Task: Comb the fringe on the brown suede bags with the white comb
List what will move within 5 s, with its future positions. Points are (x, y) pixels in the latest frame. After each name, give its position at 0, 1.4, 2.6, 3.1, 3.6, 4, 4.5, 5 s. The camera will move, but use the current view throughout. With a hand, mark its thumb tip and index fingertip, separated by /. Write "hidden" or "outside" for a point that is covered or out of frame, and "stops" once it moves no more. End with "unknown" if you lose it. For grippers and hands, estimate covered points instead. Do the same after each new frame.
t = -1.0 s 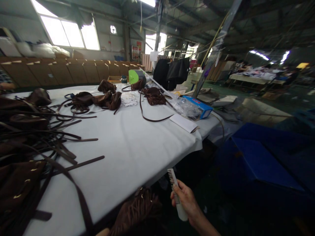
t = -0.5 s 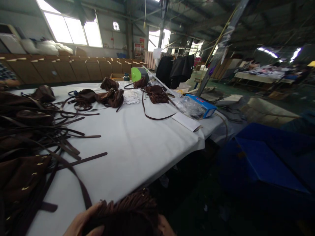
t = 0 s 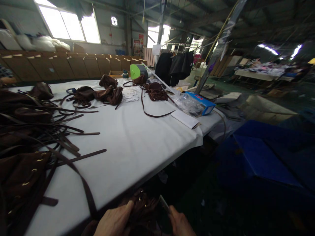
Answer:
white comb: (165, 205) (163, 184) (157, 185) (156, 195) (155, 205) (163, 199) (151, 209) (168, 209)
brown suede fringe bag: (140, 213) (142, 211) (141, 208) (139, 214) (139, 215) (141, 214) (140, 217) (144, 221)
left hand: (127, 223)/(136, 212) (136, 230)/(138, 234) (135, 219)/(135, 228) (132, 213)/(141, 207) (132, 220)/(141, 211) (135, 218)/(143, 205) (147, 226)/(149, 208) (147, 205)/(148, 210)
right hand: (164, 213)/(165, 218) (173, 193)/(164, 185) (151, 192)/(149, 195) unknown

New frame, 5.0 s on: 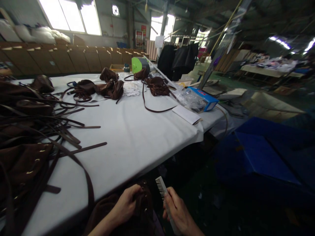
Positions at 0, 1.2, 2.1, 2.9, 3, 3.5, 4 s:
white comb: (165, 199) (152, 216) hidden (191, 177) (186, 177) (189, 180) (177, 169)
brown suede fringe bag: (142, 208) (142, 204) (129, 212) (125, 209) (129, 207) (132, 199) (130, 192)
left hand: (145, 195)/(146, 199) (141, 229)/(143, 177) (132, 195)/(140, 189) (105, 216)/(106, 216) (109, 211)/(109, 209) (118, 196)/(117, 201) (116, 188)/(117, 196)
right hand: (164, 189)/(163, 194) (148, 203)/(141, 205) (128, 205)/(128, 212) (188, 166)/(183, 158) (183, 166)/(181, 156) (194, 183)/(187, 174) (183, 171)/(176, 163)

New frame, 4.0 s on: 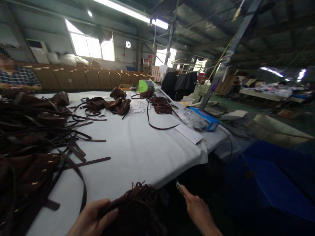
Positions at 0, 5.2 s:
white comb: (181, 190) (166, 154)
brown suede fringe bag: (134, 210) (169, 127)
brown suede fringe bag: (161, 106) (162, 144)
left hand: (122, 203)/(121, 214) (100, 160)/(100, 155)
right hand: (187, 194)/(179, 183) (166, 157)/(169, 156)

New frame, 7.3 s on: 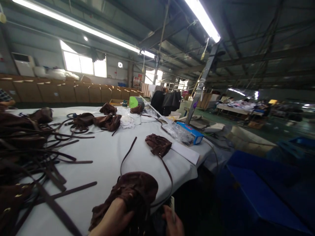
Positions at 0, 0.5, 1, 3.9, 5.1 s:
white comb: hidden hidden (167, 200) (164, 233) hidden
brown suede fringe bag: (130, 199) (134, 207) (137, 215) hidden outside

